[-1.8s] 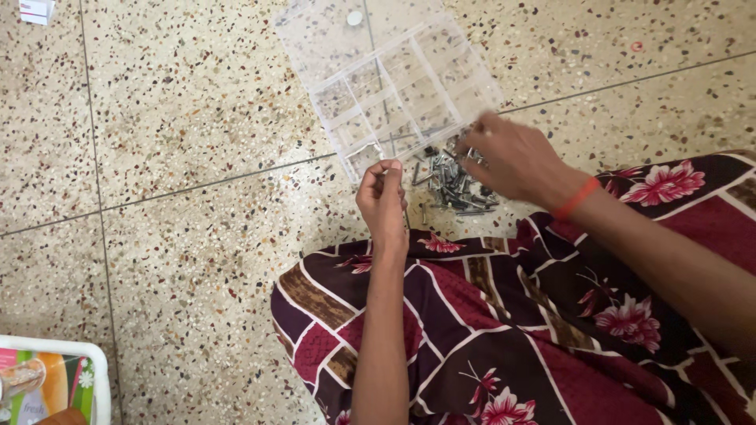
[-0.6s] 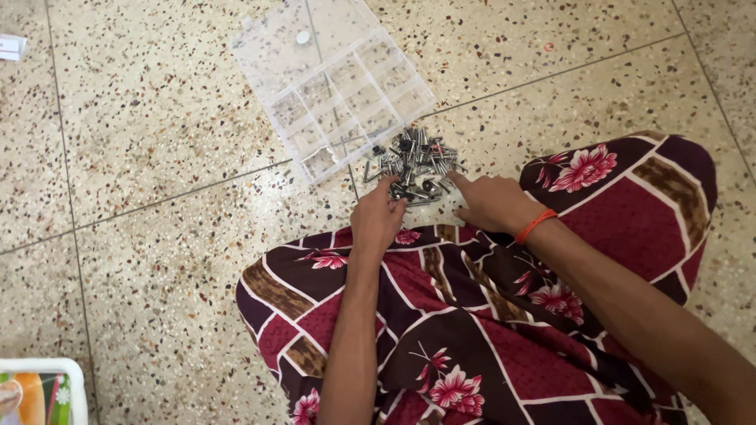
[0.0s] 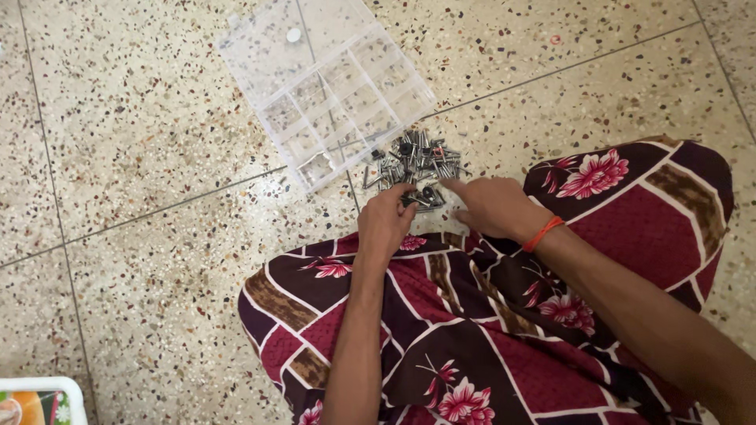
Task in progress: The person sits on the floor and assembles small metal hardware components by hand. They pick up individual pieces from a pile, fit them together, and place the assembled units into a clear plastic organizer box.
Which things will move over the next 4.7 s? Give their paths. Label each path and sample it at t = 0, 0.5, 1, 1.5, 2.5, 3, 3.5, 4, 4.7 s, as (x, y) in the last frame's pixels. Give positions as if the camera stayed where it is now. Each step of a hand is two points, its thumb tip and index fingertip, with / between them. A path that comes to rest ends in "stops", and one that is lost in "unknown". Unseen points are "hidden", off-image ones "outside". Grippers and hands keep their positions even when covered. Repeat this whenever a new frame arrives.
left hand: (417, 207)/(412, 187) (419, 210)/(414, 188) (419, 208)/(424, 194) (417, 204)/(415, 185) (397, 222)/(381, 194) (405, 217)/(396, 187) (412, 217)/(400, 180) stops
right hand: (456, 217)/(447, 179) (449, 218)/(438, 176) (456, 201)/(449, 186) (459, 185)/(457, 180) (447, 222)/(422, 209) (453, 190)/(445, 175) (446, 199)/(431, 160) (451, 181)/(438, 146) (448, 181)/(438, 174)

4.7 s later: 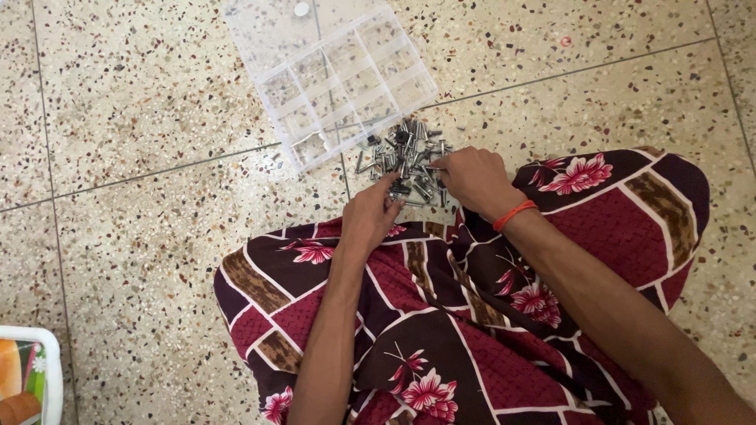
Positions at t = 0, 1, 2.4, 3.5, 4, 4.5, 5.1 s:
left hand: (403, 204)/(396, 174) (409, 207)/(409, 183) (409, 218)/(417, 197) (410, 214)/(416, 190) (412, 211)/(418, 188) (411, 202)/(415, 191) (430, 138)/(428, 138)
right hand: (442, 175)/(433, 167) (468, 126)/(472, 124) (441, 162)/(447, 157) (441, 175)/(442, 172) (444, 169)/(444, 166) (440, 175)/(444, 174) (459, 135)/(463, 133)

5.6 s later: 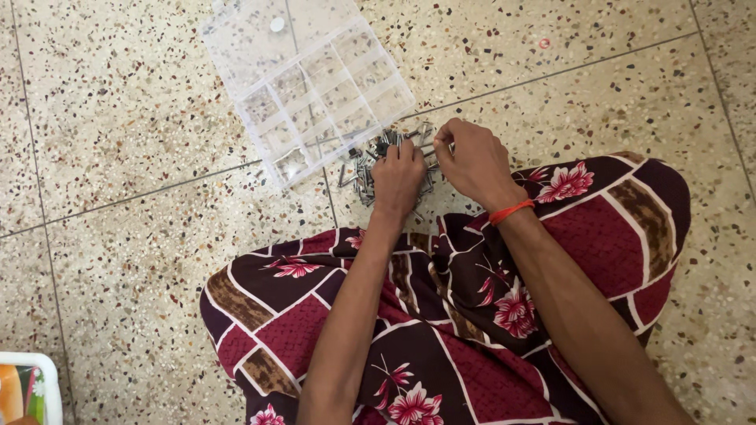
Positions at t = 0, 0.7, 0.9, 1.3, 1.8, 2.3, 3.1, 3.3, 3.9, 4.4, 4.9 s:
small red ring: hidden (396, 192) (397, 196) (408, 192) (404, 197) (419, 185) (390, 201) (367, 209) (307, 230) (311, 227) (315, 224)
left hand: (414, 162)/(412, 157) (373, 192)/(381, 195) (364, 196)/(364, 202) (167, 238)/(180, 207) (396, 210)/(388, 196) (394, 206)/(388, 200) (392, 208)/(390, 191) (373, 214)/(370, 201) (300, 226)/(299, 228) (365, 212)/(363, 210) (373, 210)/(370, 196)
right hand: (437, 142)/(442, 140) (402, 192)/(407, 187) (402, 198)/(404, 186) (411, 195)/(409, 182) (415, 200)/(410, 193) (422, 186)/(422, 180) (406, 215)/(398, 207) (407, 208)/(403, 195) (423, 195)/(423, 187) (427, 214)/(434, 206) (428, 187)/(427, 184)

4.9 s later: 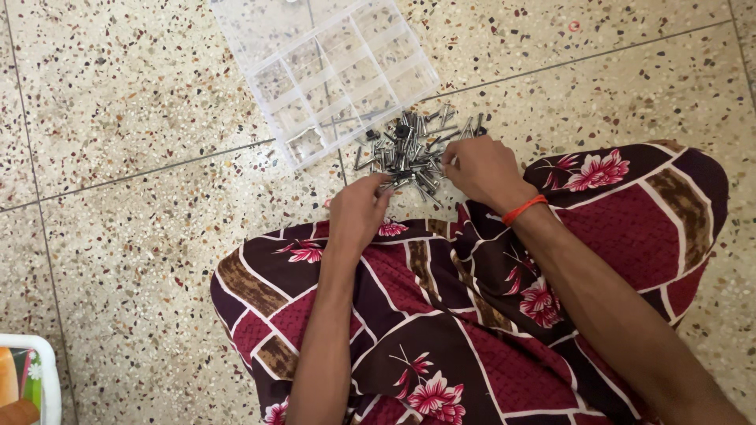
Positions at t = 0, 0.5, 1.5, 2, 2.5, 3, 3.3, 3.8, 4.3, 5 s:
left hand: (391, 189)/(389, 175) (399, 203)/(401, 168) (400, 199)/(400, 169) (401, 198)/(401, 169) (400, 199)/(401, 170) (401, 199)/(403, 171) (402, 199)/(404, 172) (402, 200)/(404, 174) stops
right hand: (448, 168)/(447, 165) (448, 168)/(427, 162) (467, 152)/(456, 149) (478, 134)/(468, 133) (492, 136)/(474, 138) (471, 164)/(468, 158) (471, 165)/(467, 161) (464, 160)/(467, 162) (461, 162)/(467, 163) (457, 169)/(469, 166)

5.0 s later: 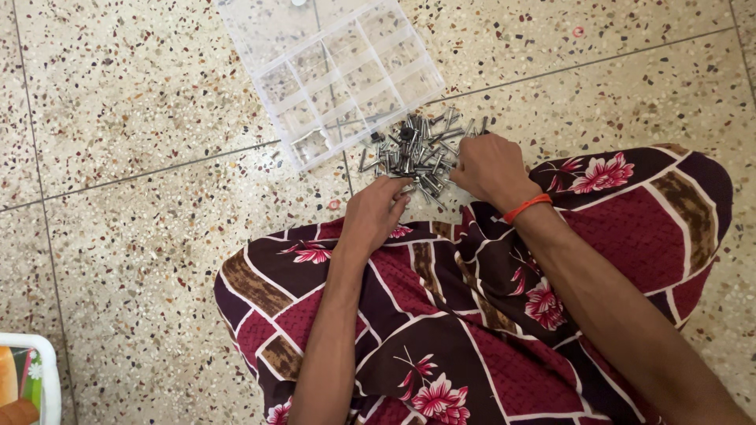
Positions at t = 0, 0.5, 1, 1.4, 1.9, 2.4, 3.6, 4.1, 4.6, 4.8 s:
tiny metal fastener: hidden hidden hidden (417, 189) (414, 187) (412, 185) (338, 160) hidden hidden hidden
left hand: (406, 199)/(409, 181) (404, 200)/(409, 183) (406, 199)/(409, 184) (420, 192)/(416, 180) (414, 191)/(415, 183) (413, 192)/(417, 183) (336, 171)/(332, 159) (323, 132)/(319, 114) (324, 120)/(326, 105) (328, 119)/(328, 103)
right hand: (460, 172)/(472, 168) (469, 169)/(469, 160) (466, 167)/(472, 169) (421, 196)/(421, 185) (422, 189)/(417, 181) (419, 187)/(422, 178) (416, 182)/(417, 175) (417, 179)/(418, 175) stops

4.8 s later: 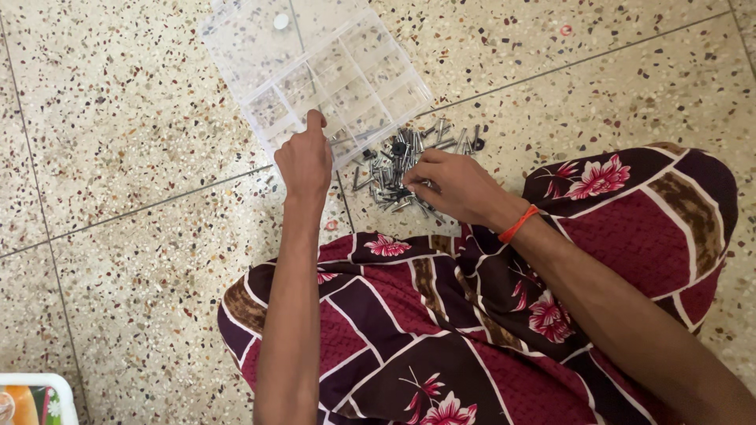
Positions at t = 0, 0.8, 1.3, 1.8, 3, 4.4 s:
left hand: (319, 137)/(317, 122) (314, 138)/(317, 124) (319, 152)/(311, 136) (395, 214)/(389, 203) (401, 218)/(395, 200) (405, 220)/(397, 202)
right hand: (411, 189)/(409, 185) (413, 188)/(411, 184) (441, 171)/(434, 165) (499, 168)/(497, 151) (472, 176)/(467, 164) (440, 210)/(421, 192)

